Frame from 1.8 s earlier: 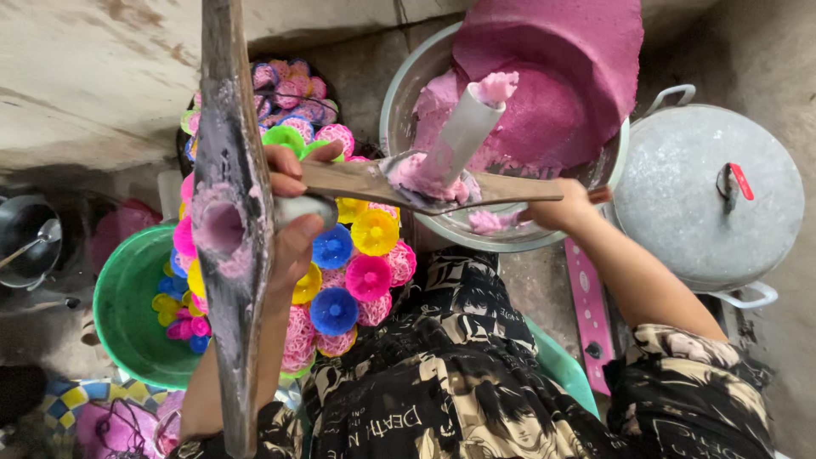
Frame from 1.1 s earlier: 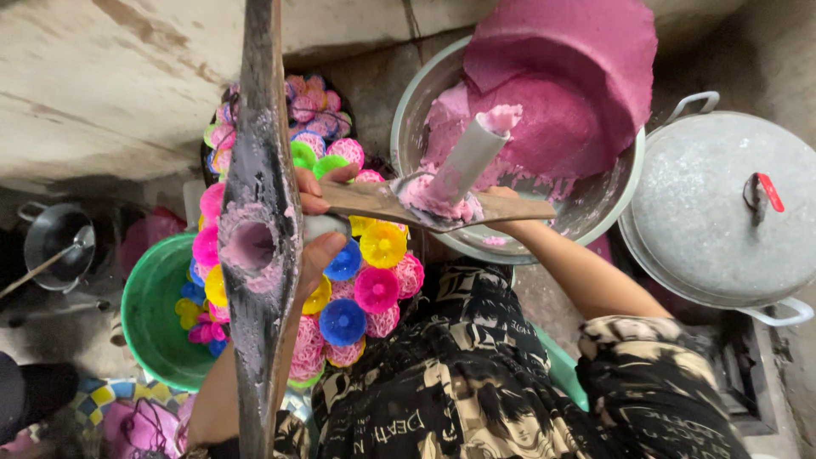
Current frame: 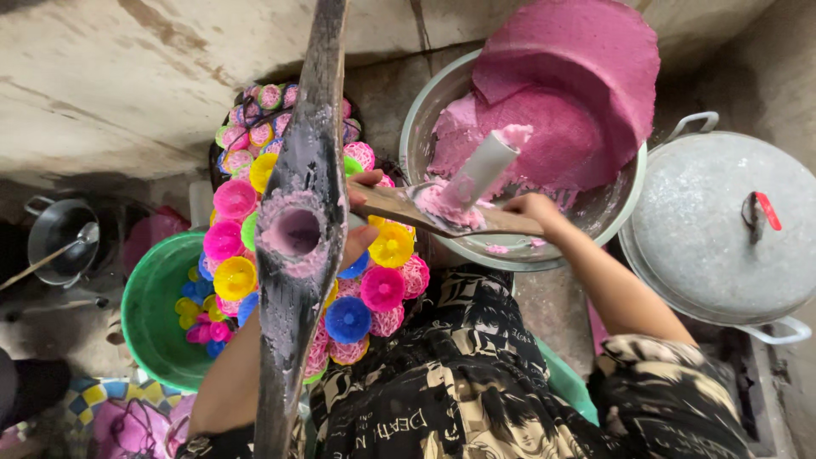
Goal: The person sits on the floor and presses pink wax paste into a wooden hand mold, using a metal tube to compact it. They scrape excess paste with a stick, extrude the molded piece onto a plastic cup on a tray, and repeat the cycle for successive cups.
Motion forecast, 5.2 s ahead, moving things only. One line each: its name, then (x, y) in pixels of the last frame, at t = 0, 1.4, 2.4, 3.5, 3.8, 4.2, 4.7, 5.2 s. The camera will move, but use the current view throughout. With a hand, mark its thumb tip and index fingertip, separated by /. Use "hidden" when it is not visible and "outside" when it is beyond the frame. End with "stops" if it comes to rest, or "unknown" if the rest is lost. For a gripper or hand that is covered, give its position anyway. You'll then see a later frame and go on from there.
wooden press mold with metal tube: (301, 232) (485, 154) (479, 170) (460, 156) (472, 153) (483, 160) (492, 132) (496, 138)
wooden plunger with white piston: (446, 210) (487, 215) (488, 230) (469, 215) (480, 217) (473, 212) (507, 186) (510, 192)
flat wooden scraping stick: hidden (630, 104) (607, 125) (682, 92) (659, 114) (604, 107) (607, 109) (613, 130)
left hand: (380, 230)/(363, 197) (477, 126)/(479, 117) (474, 156)/(474, 146) (457, 145)/(459, 127) (471, 149)/(466, 130) (468, 158)/(468, 138) (482, 115)/(481, 99) (489, 119)/(493, 98)
right hand: (501, 214)/(499, 212) (554, 132)/(565, 118) (521, 157)/(533, 145) (625, 111)/(654, 85) (621, 143)/(628, 116) (527, 145)/(554, 141) (604, 121)/(608, 111) (600, 149)/(616, 137)

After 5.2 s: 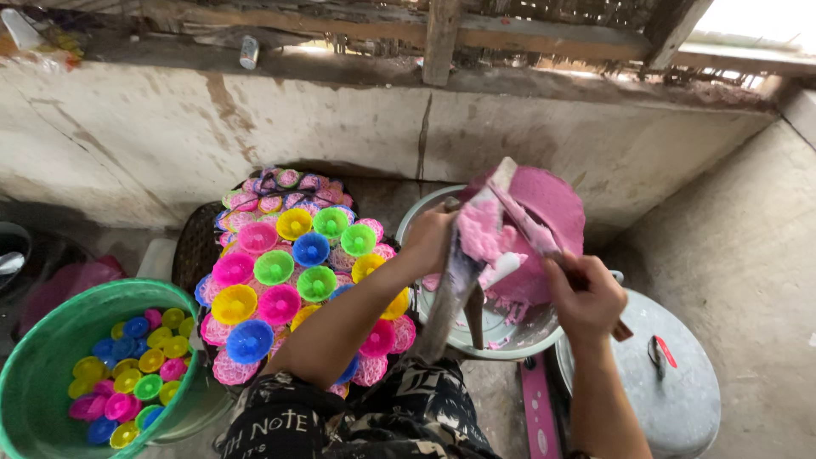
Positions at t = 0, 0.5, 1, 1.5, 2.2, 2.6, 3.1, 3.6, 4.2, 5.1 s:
wooden press mold with metal tube: (467, 249) (458, 235) (380, 193) (309, 208) (335, 301) (368, 290) (370, 280) (371, 264) (363, 262) (360, 285)
wooden plunger with white piston: (473, 296) (459, 289) (427, 262) (457, 306) (427, 231) (402, 246) (431, 224) (399, 213) (378, 225) (379, 253)
flat wooden scraping stick: (556, 258) (538, 259) (558, 303) hidden hidden hidden hidden (458, 323) stops
left hand: (463, 233)/(467, 219) (448, 211)/(450, 208) (403, 214)/(402, 201) (365, 255)/(376, 220) (335, 313)/(326, 292) (361, 304)/(348, 282) (304, 265)/(309, 167) (197, 160)/(265, 131) (172, 183)/(227, 170) (180, 193)/(241, 188)
right hand: (548, 267)/(560, 260) (527, 271)/(532, 265) (547, 300)/(555, 298) (504, 290)/(470, 270) (414, 349)/(440, 226) (404, 349)/(412, 242) (497, 292)/(418, 325) (475, 228)/(443, 281) (471, 242)/(458, 257) (471, 283)/(457, 287)

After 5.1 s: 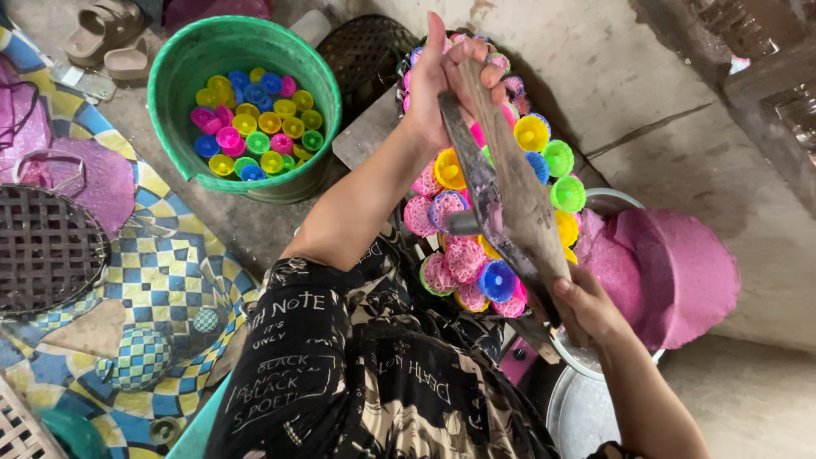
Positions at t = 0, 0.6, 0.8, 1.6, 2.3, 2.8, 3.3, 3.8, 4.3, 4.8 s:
wooden press mold with metal tube: (486, 214) (522, 165) (511, 160) (497, 170) (478, 168) (543, 158) (582, 314) (504, 242) (388, 160) (367, 110)
wooden plunger with white piston: (525, 204) (562, 152) (548, 146) (522, 159) (504, 160) (567, 157) (682, 367) (640, 375) (544, 235) (515, 198)
flat wooden scraping stick: (557, 316) (557, 316) (557, 316) (557, 316) (557, 316) (557, 316) (557, 316) (557, 316) (522, 301) (504, 294)
left hand: (427, 12)/(481, 55) outside outside outside/(474, 5) outside (526, 146)/(526, 121) (541, 316)/(540, 301) (473, 239)/(489, 216) (444, 208)/(449, 177) (417, 156)/(417, 124)
right hand: (566, 285)/(536, 271) (605, 210)/(547, 230) (590, 192)/(551, 221) (562, 206)/(550, 233) (540, 209)/(522, 231) (565, 213)/(539, 223) (619, 340)/(646, 351) (698, 361)/(712, 361) (594, 292)/(618, 277) (499, 273)/(501, 276)

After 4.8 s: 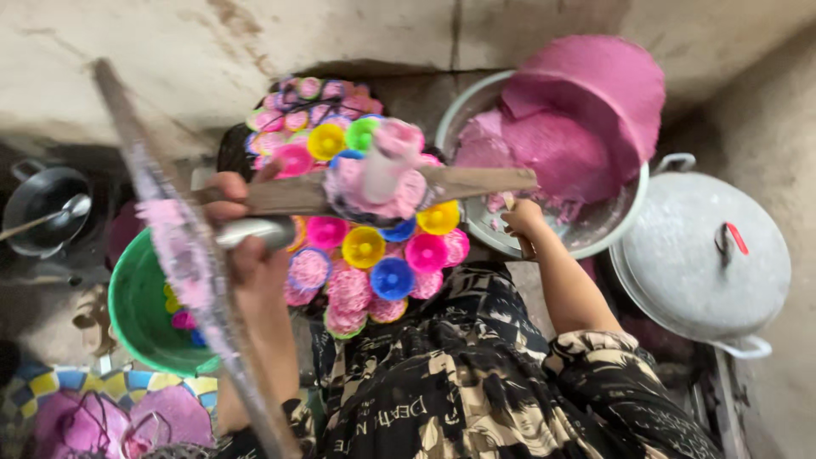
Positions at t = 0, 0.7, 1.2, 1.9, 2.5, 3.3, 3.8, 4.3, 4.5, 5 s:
wooden press mold with metal tube: (189, 255) (157, 234) (237, 218) (525, 190) (525, 165) (491, 154) (529, 169) (530, 172) (510, 159) (492, 132)
wooden plunger with white piston: (376, 189) (361, 204) (412, 219) (500, 235) (516, 221) (518, 234) (517, 228) (513, 231) (498, 226) (504, 206)
flat wooden scraping stick: (518, 223) (526, 212) (554, 211) (713, 98) (731, 111) (660, 142) (739, 123) (646, 144) (675, 158) (624, 164)
left hand: (261, 243)/(245, 219) (213, 240)/(211, 207) (295, 229)/(296, 184) (517, 197)/(512, 175) (513, 170)/(510, 151) (504, 153)/(509, 122) (519, 180)/(514, 164) (522, 182)/(515, 167) (496, 168)/(493, 154) (493, 144)/(491, 124)
right hand: (499, 210)/(505, 209) (514, 207)/(512, 205) (551, 213)/(550, 209) (626, 152)/(632, 139) (670, 126)/(682, 110) (636, 147)/(656, 128) (678, 146)/(700, 125) (580, 164)/(582, 153) (620, 163)/(616, 152) (611, 168)/(626, 157)

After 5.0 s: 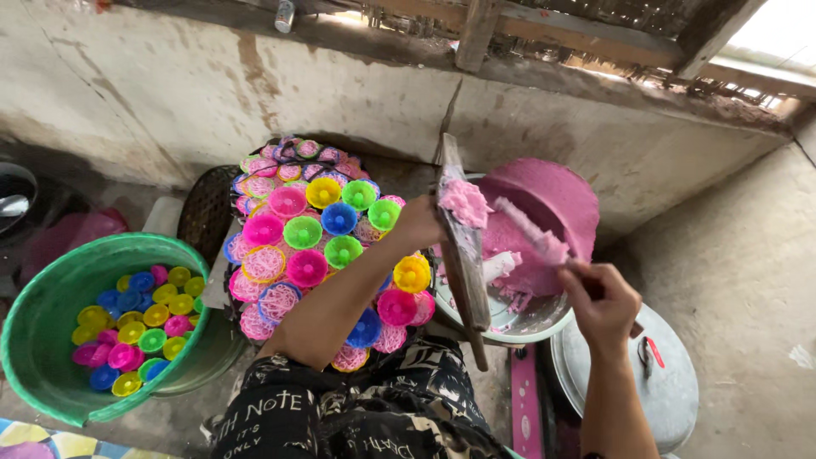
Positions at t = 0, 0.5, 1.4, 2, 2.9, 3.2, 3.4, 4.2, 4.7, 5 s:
wooden press mold with metal tube: (459, 219) (466, 220) (403, 187) (352, 154) (402, 222) (244, 185) (230, 206) (363, 252) (431, 252) (406, 231)
wooden plunger with white piston: (462, 287) (468, 291) (452, 287) (444, 249) (424, 178) (382, 183) (426, 262) (427, 203) (477, 217) (465, 194)
flat wooden scraping stick: (567, 264) (549, 255) (575, 257) (523, 296) (525, 279) (500, 314) stops
left hand: (459, 229)/(460, 213) (464, 224)/(465, 211) (415, 233)/(418, 227) (386, 185)/(389, 170) (379, 180)/(397, 171) (314, 182)/(300, 162) (321, 223)/(304, 203) (360, 270)/(351, 248) (417, 278)/(411, 265) (402, 258)/(394, 229)
right hand: (557, 266)/(569, 259) (537, 256)/(548, 248) (556, 262)/(561, 257) (516, 303)/(518, 298) (530, 282)/(532, 280) (538, 261)/(530, 256) (527, 265)/(470, 264) (442, 287)/(457, 202) (482, 302)/(502, 228) (531, 291)/(467, 270)

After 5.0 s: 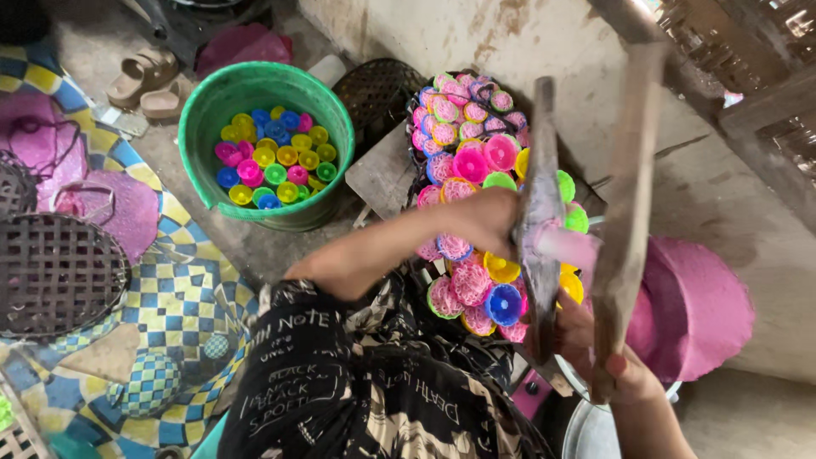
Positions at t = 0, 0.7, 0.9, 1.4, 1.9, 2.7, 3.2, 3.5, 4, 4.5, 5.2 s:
wooden press mold with metal tube: (538, 236) (548, 240) (538, 233) (520, 222) (519, 231) (557, 265) (523, 265) (529, 258) (519, 263) (582, 252) (532, 346)
wooden plunger with white piston: (618, 242) (628, 231) (599, 225) (567, 212) (558, 226) (608, 260) (562, 264) (564, 262) (547, 263) (610, 252) (641, 378)
left hand: (517, 255)/(528, 226) (561, 60)/(614, 56) (506, 55)/(557, 75) (476, 46)/(515, 69) (476, 62)/(511, 90) (535, 57)/(619, 70) (489, 87)/(542, 107) (498, 87)/(542, 112) (486, 86)/(529, 120) (561, 221)/(581, 202) (489, 326)/(501, 313)
right hand: (623, 369)/(559, 303) (666, 318)/(564, 298) (638, 300)/(567, 286) (604, 292)/(571, 278) (585, 309)/(565, 279) (644, 337)/(578, 342) (598, 329)/(563, 347) (597, 327)/(579, 335) (573, 332)/(563, 340) (610, 342)/(568, 336) (595, 361)/(641, 351)

